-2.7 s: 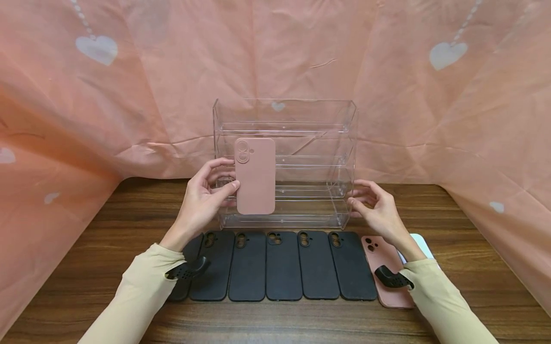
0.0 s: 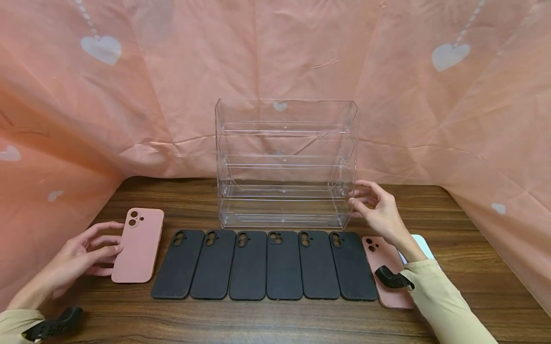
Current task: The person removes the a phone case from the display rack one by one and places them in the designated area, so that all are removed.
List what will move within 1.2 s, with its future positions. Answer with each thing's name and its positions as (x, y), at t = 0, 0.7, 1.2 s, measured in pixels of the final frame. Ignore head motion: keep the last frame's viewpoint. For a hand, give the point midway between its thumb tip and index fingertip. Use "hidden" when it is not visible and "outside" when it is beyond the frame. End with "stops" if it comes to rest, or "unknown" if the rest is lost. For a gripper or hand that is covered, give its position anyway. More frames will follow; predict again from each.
pink phone case: (139, 245) (141, 259) (142, 260)
left hand: (128, 236) (134, 246) (139, 250)

